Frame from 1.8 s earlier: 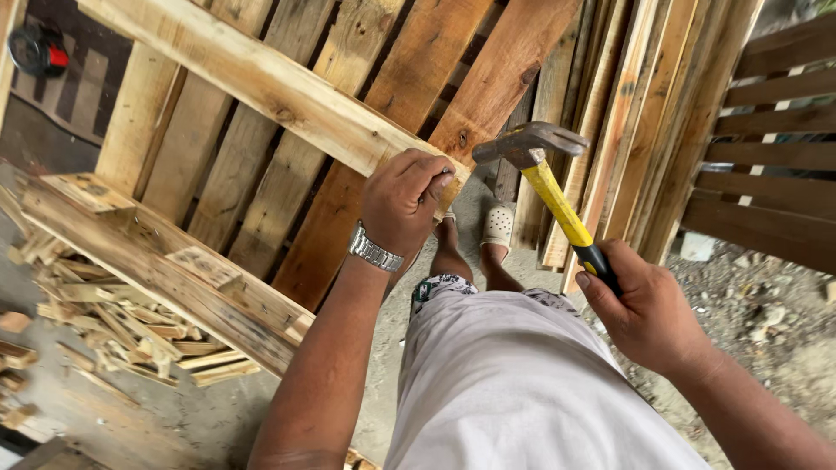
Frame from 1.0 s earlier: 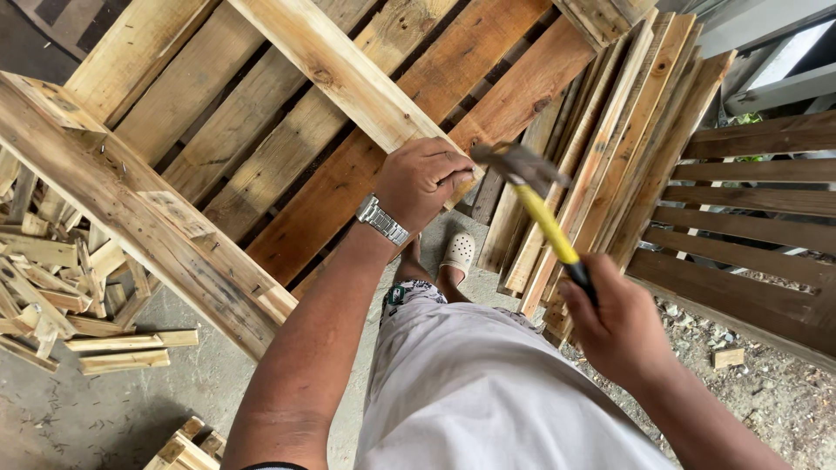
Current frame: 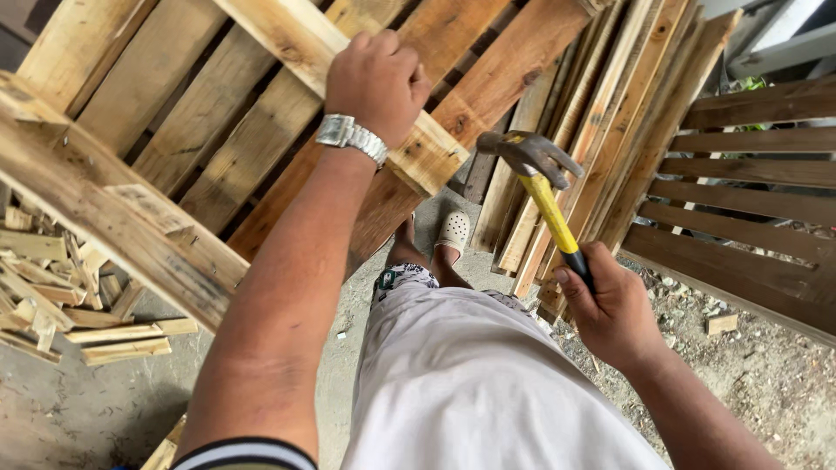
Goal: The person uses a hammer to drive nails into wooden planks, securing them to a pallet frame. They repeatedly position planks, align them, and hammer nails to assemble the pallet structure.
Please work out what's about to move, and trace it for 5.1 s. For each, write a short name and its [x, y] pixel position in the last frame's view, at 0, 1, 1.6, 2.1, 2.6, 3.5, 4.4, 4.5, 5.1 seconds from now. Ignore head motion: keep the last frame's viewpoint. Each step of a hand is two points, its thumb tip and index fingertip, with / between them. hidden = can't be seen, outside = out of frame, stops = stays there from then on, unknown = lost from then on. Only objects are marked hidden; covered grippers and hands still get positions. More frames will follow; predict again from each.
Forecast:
claw hammer with yellow and black handle: [546, 206] [509, 147] [502, 148] [500, 155] [523, 196] [512, 224] [732, 238] [570, 225] [612, 245]
left hand: [419, 66]/[406, 76] [409, 72]/[389, 87] [406, 81]/[387, 92] [407, 80]/[389, 92] [428, 65]/[405, 84] [432, 64]/[408, 78] stops
right hand: [560, 272]/[570, 275] [531, 189]/[531, 217] [534, 198]/[533, 219] [530, 204]/[525, 223] [560, 262]/[571, 265] [547, 287]/[554, 290] [610, 274]/[602, 252] [552, 258]/[552, 257] [561, 252]/[568, 250]

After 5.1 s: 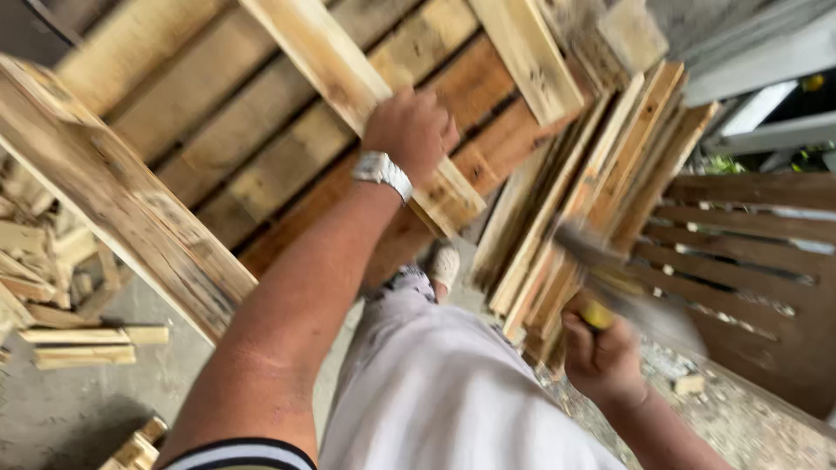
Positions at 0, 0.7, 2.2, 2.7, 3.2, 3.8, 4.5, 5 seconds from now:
claw hammer with yellow and black handle: [606, 300] [517, 289] [491, 288] [490, 282] [490, 281] [491, 273] [510, 219] [491, 118]
left hand: [455, 123]/[438, 134] outside outside outside outside outside [137, 38]/[149, 31] outside
right hand: [561, 301]/[567, 299] [523, 319]/[529, 317] [493, 312]/[502, 315] [493, 308]/[500, 310] [493, 307]/[500, 310] [495, 305]/[504, 303] [516, 251]/[524, 252] [498, 152]/[509, 160]

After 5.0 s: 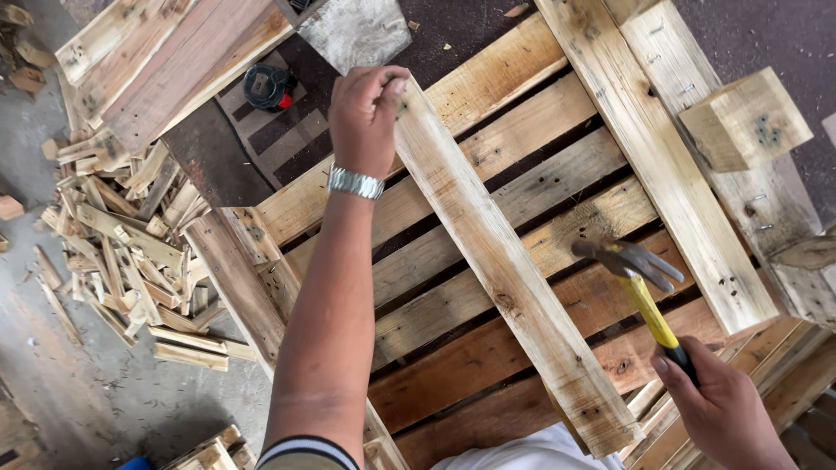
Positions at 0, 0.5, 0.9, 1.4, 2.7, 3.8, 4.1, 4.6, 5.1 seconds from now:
claw hammer with yellow and black handle: [649, 311] [556, 149] [460, 108] [473, 57] outside [596, 308] [644, 292] [657, 305] [620, 274]
small steel nail: [400, 87] [413, 79] [413, 79] [412, 75] hidden hidden hidden hidden hidden
small steel nail: hidden hidden hidden hidden hidden [593, 400] [535, 292] [499, 207] [523, 219]
left hand: [402, 77]/[405, 74] [410, 72]/[412, 71] [415, 73]/[412, 77] [419, 79]/[388, 42] [443, 135]/[376, 111] [588, 407]/[597, 388] [530, 293]/[540, 297] [498, 211]/[502, 209] [520, 226]/[514, 219]
right hand: [657, 358]/[665, 362] [580, 222]/[581, 211] [509, 171]/[519, 168] [513, 154]/[523, 155] [547, 109]/[554, 115] [600, 397]/[617, 399] [644, 395]/[643, 370] [666, 389]/[659, 361] [644, 355]/[635, 327]

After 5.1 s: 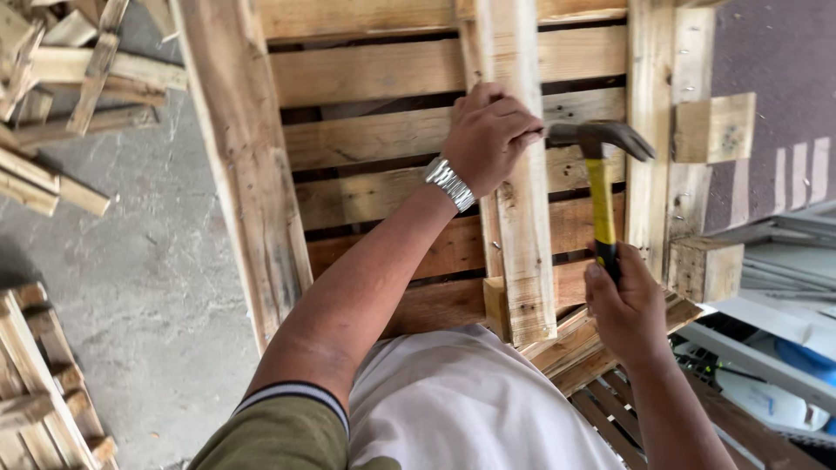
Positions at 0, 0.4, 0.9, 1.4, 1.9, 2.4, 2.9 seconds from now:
claw hammer with yellow and black handle: [601, 202] [667, 194] [761, 207] outside [564, 206] [655, 188] [834, 340]
left hand: [539, 136]/[536, 128] [531, 136]/[531, 129] [529, 139]/[533, 133] [498, 68]/[495, 18] [497, 69]/[489, 19] stops
right hand: [592, 268]/[589, 249] [636, 261]/[640, 238] [679, 259]/[678, 255] [768, 310]/[734, 287] [578, 268]/[580, 277] [637, 258]/[627, 261] [644, 233]/[624, 243]

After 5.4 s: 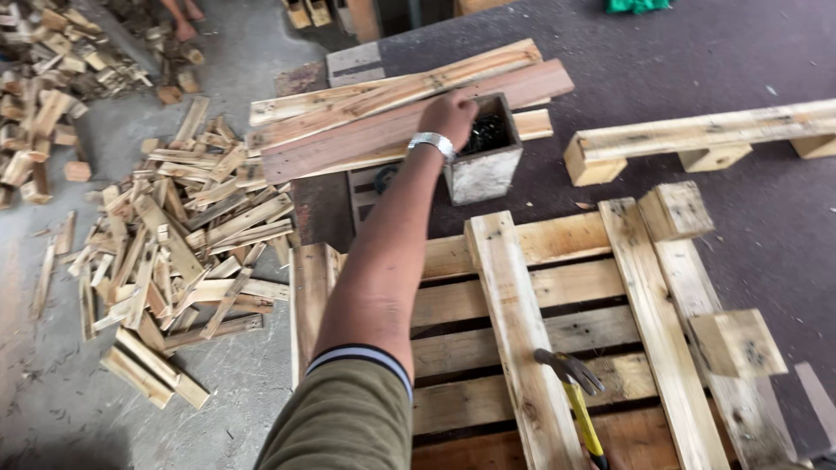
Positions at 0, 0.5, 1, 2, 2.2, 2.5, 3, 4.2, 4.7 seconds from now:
claw hammer with yellow and black handle: [581, 415] [608, 422] outside outside outside outside outside [570, 460] [598, 446]
small steel nail: hidden hidden hidden outside outside outside [524, 375] [525, 386] hidden
left hand: [474, 96]/[469, 100] [479, 223]/[497, 229] outside outside outside outside [523, 377]/[527, 374] [492, 378]/[500, 365] [411, 413]/[420, 400]
right hand: [573, 440]/[588, 443] [584, 465]/[601, 460] outside outside outside outside outside outside outside

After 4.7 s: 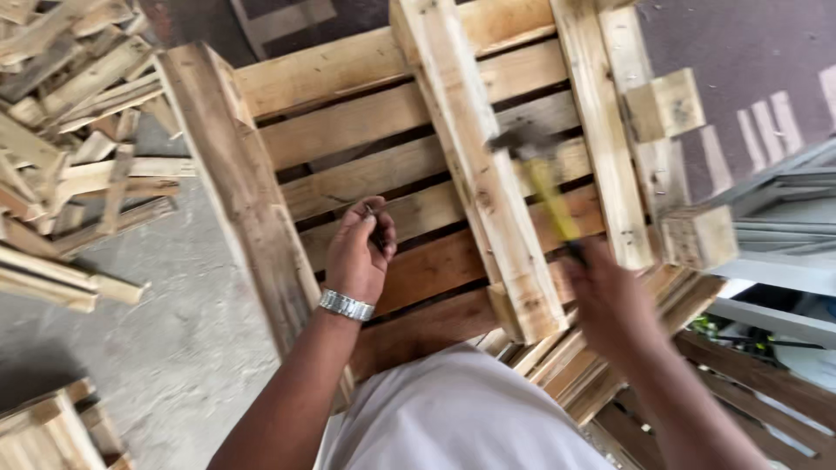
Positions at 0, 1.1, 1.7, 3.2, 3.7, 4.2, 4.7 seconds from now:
claw hammer with yellow and black handle: [551, 202] [527, 222] outside [448, 36] outside [568, 242] [596, 374]
small steel nail: [371, 213] [388, 52] [426, 2] hidden hidden hidden hidden
small steel nail: hidden hidden hidden hidden hidden [452, 304] [518, 316]
left hand: [369, 218]/[376, 205] [397, 57]/[397, 54] [427, 4]/[427, 1] [323, 218]/[336, 208] [351, 269]/[359, 256] [436, 308]/[428, 302] [518, 317]/[515, 312]
right hand: [585, 262]/[580, 275] [538, 273]/[550, 278] [546, 84]/[548, 90] [503, 74]/[523, 72] [532, 59]/[534, 61] [584, 301]/[582, 310] [606, 425]/[605, 431]

